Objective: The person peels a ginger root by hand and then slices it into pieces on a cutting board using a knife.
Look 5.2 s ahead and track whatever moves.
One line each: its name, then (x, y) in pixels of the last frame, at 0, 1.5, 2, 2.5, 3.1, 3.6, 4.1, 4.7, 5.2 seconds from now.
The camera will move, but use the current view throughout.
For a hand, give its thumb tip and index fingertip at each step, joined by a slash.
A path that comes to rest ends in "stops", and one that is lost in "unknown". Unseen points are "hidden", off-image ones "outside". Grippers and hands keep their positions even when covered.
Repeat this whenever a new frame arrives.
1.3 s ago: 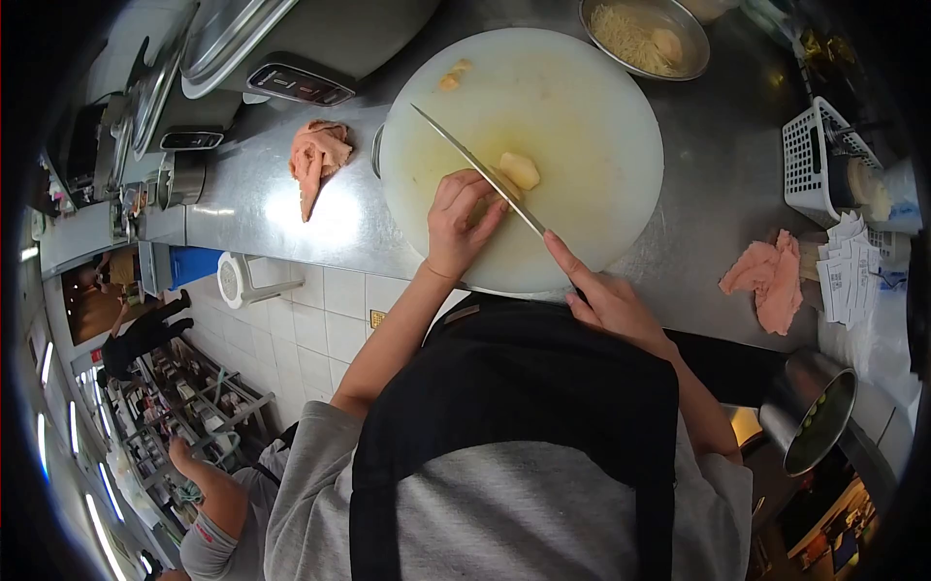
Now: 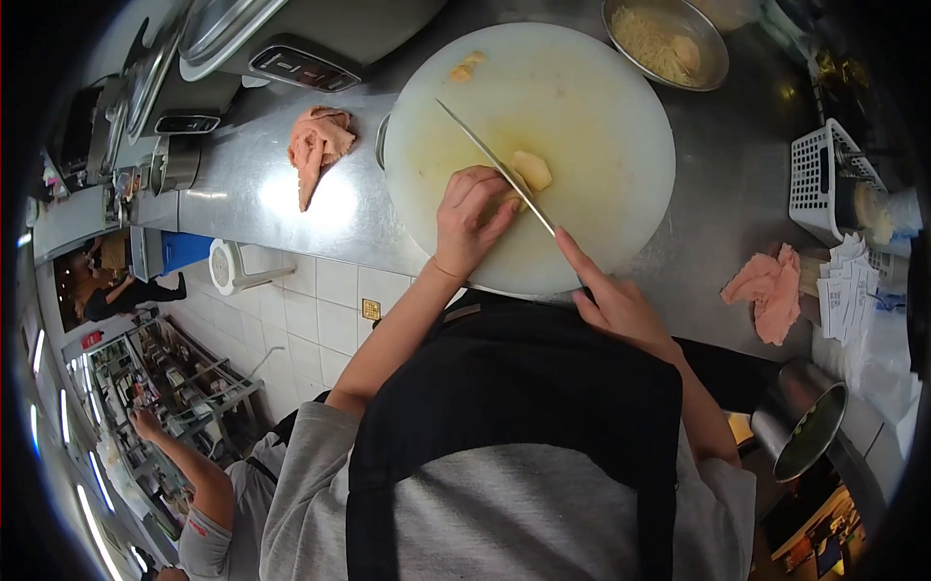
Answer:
long kitchen knife: (515, 184) (539, 194) (542, 188) (588, 173) (611, 173) (548, 179) (559, 183) (549, 189) (546, 187)
peeled ginger chunk: (511, 190) (486, 186) (493, 196) (497, 201) (497, 201) (495, 196) (525, 174) stops
stack of ginger slices: (532, 170) (532, 170) (532, 170) (533, 171) (565, 140) stops
left hand: (513, 200)/(508, 185) (489, 188)/(486, 159) (500, 217)/(492, 171) (525, 177)/(524, 149) (553, 146)/(561, 122) (502, 217)/(492, 175) (527, 188)/(522, 156) stops
right hand: (574, 290)/(559, 225) (579, 298)/(576, 232) (583, 302)/(584, 233) (613, 289)/(622, 226) (622, 291)/(635, 232) (597, 292)/(590, 235) (599, 292)/(596, 230) (587, 312)/(590, 245) (588, 314)/(586, 244)

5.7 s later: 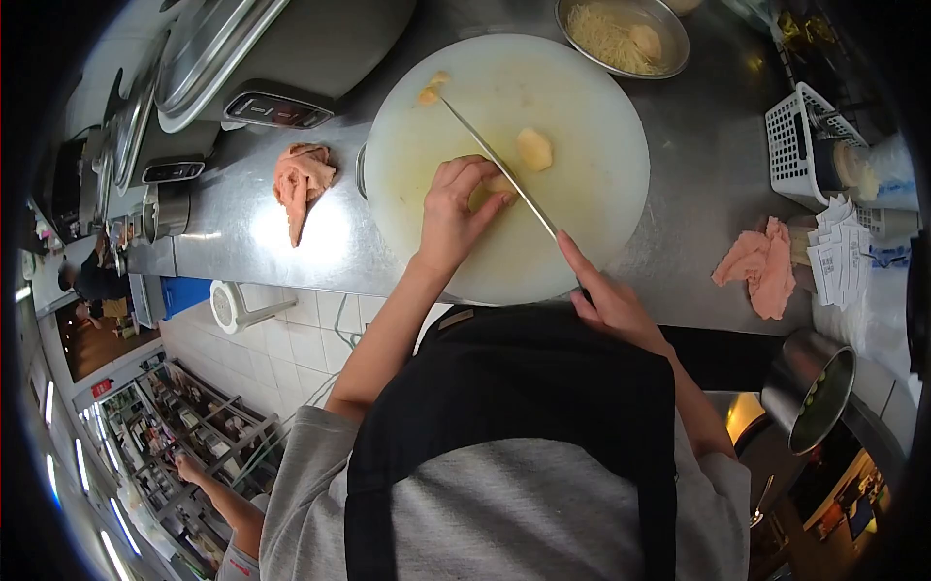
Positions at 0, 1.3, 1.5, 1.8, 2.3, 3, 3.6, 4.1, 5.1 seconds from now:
long kitchen knife: (516, 187) (538, 184) (524, 191) (521, 198) (518, 194) (520, 189) (524, 183) (520, 189) (511, 185)
left hand: (503, 198)/(497, 172) (482, 164)/(492, 146) (504, 198)/(498, 179) (504, 194)/(496, 176) (505, 194)/(496, 176) (504, 195)/(496, 174) (506, 185)/(497, 167) (498, 195)/(493, 180) (500, 192)/(494, 176)
right hand: (576, 299)/(564, 233) (591, 294)/(583, 229) (586, 305)/(573, 238) (579, 314)/(568, 249) (575, 309)/(565, 245) (579, 292)/(566, 231) (582, 276)/(561, 218) (572, 292)/(563, 228) (573, 287)/(557, 221)

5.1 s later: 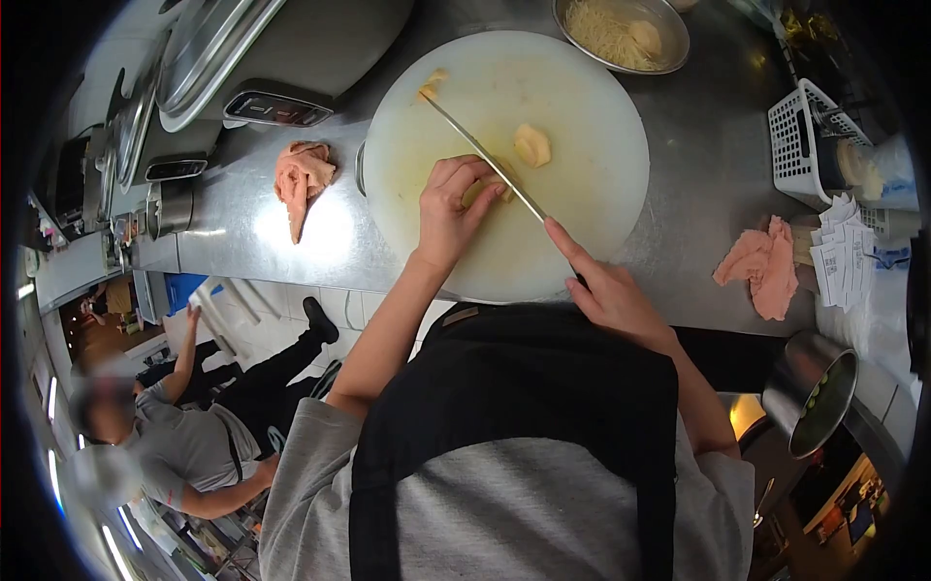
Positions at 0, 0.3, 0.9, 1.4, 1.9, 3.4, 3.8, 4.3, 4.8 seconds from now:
long kitchen knife: (508, 182) (507, 183) (508, 172) (515, 181) (512, 191) (511, 175) (563, 165) (570, 182) (570, 177)
left hand: (498, 189)/(491, 173) (498, 189)/(491, 173) (498, 189)/(492, 170) (498, 189)/(491, 172) (498, 190)/(490, 172) (497, 190)/(491, 171) (507, 150)/(499, 139) (510, 150)/(510, 138) (507, 136)/(505, 127)
right hand: (570, 285)/(553, 218) (572, 289)/(555, 224) (568, 266)/(547, 206) (574, 282)/(560, 219) (576, 299)/(559, 234) (574, 261)/(550, 204) (597, 273)/(598, 203) (601, 292)/(603, 226) (604, 287)/(606, 222)

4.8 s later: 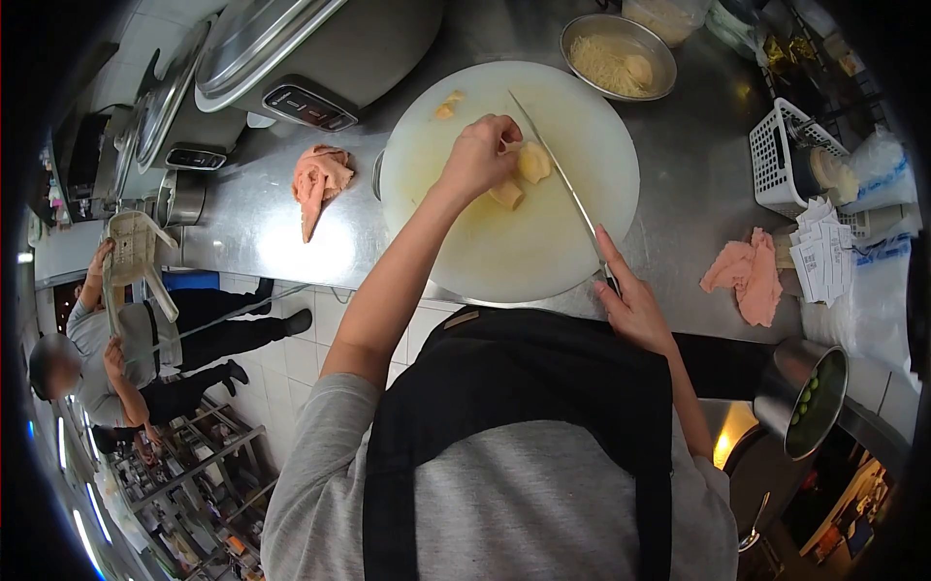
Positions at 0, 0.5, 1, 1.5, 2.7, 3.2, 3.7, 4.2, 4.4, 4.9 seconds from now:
long kitchen knife: (569, 186) (531, 197) (523, 206) (517, 191) (527, 196) (526, 195) (517, 194) (514, 196) (511, 187) (504, 181)
left hand: (515, 152)/(513, 144) (501, 196)/(497, 183) (502, 197)/(498, 182) (501, 197)/(499, 182) (520, 165)/(518, 164) (532, 155)/(532, 152) (500, 193)/(499, 181) stops
right hand: (598, 286)/(600, 226) (581, 298)/(574, 238) (573, 304)/(563, 247) (569, 283)/(557, 223) (573, 289)/(561, 232) (571, 291)/(561, 232) (569, 293)/(557, 234) (567, 294)/(554, 237) (561, 280)/(550, 221) (558, 274)/(543, 215)

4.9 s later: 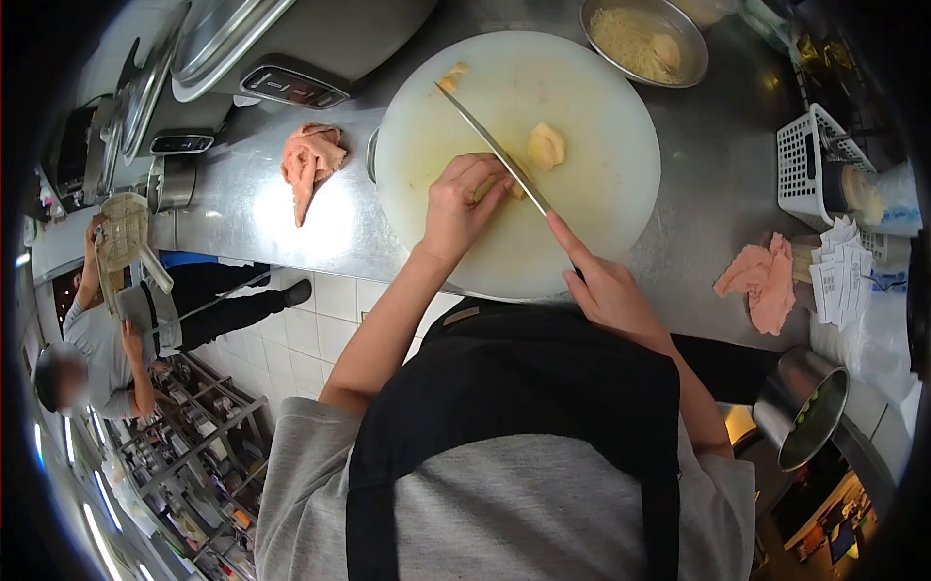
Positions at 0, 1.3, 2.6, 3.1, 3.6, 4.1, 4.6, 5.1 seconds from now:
long kitchen knife: (512, 170) (533, 172) (513, 173) (520, 180) (517, 173) (527, 173) (580, 153) (576, 144)
peeled ginger chunk: (502, 184) (513, 181) (500, 183) (510, 182) (512, 182) (513, 181) (544, 159) (531, 165)
left hand: (505, 181)/(504, 171) (506, 180)/(504, 169) (505, 181)/(504, 171) (506, 180)/(502, 170) (506, 182)/(503, 170) (507, 182)/(501, 172) (550, 184)/(526, 136) (548, 167)/(533, 146)
right hand: (568, 275)/(555, 211) (578, 265)/(567, 204) (569, 274)/(556, 211) (581, 287)/(566, 221) (575, 263)/(557, 203) (577, 260)/(564, 198) (595, 236)/(608, 172) (596, 231)/(608, 173)

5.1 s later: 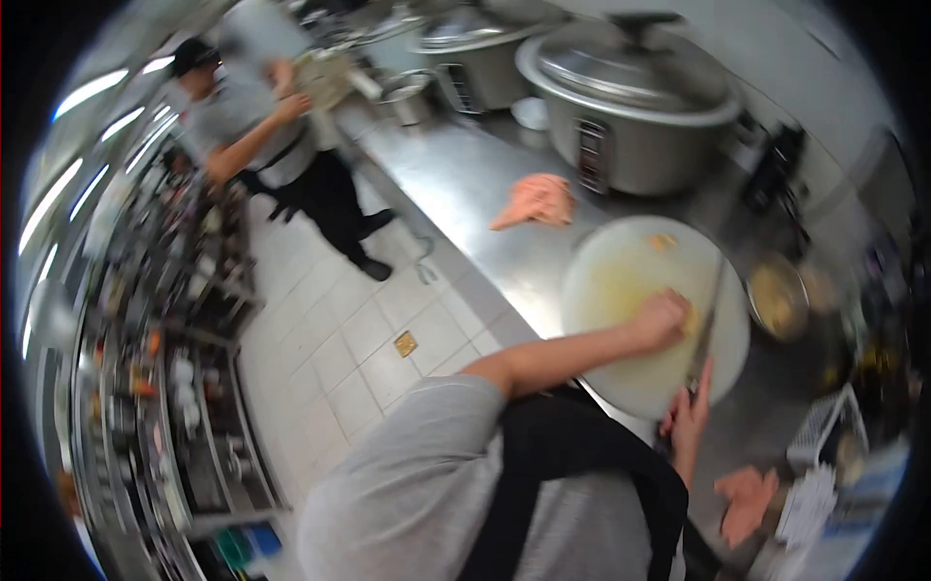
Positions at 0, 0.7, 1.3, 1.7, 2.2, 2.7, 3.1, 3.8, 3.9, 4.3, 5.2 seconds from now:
long kitchen knife: (707, 331) (706, 341) (710, 339) (696, 338) (674, 333) (667, 338) (670, 333) (669, 330) (671, 324) stops
peeled ginger chunk: (672, 327) (660, 323) (653, 297) (663, 321) stops
left hand: (677, 336)/(679, 317) (651, 327)/(663, 312) (639, 290)/(655, 277) (650, 320)/(659, 308) (658, 328)/(667, 321) stops
right hand: (682, 389)/(710, 360) (682, 388)/(712, 360) (685, 385)/(714, 359) (677, 398)/(698, 365) (657, 417)/(676, 378) (646, 426)/(669, 382) (650, 423)/(673, 378) (656, 417)/(675, 372) (659, 412)/(677, 366) (664, 401)/(684, 356) (663, 401)/(680, 360)

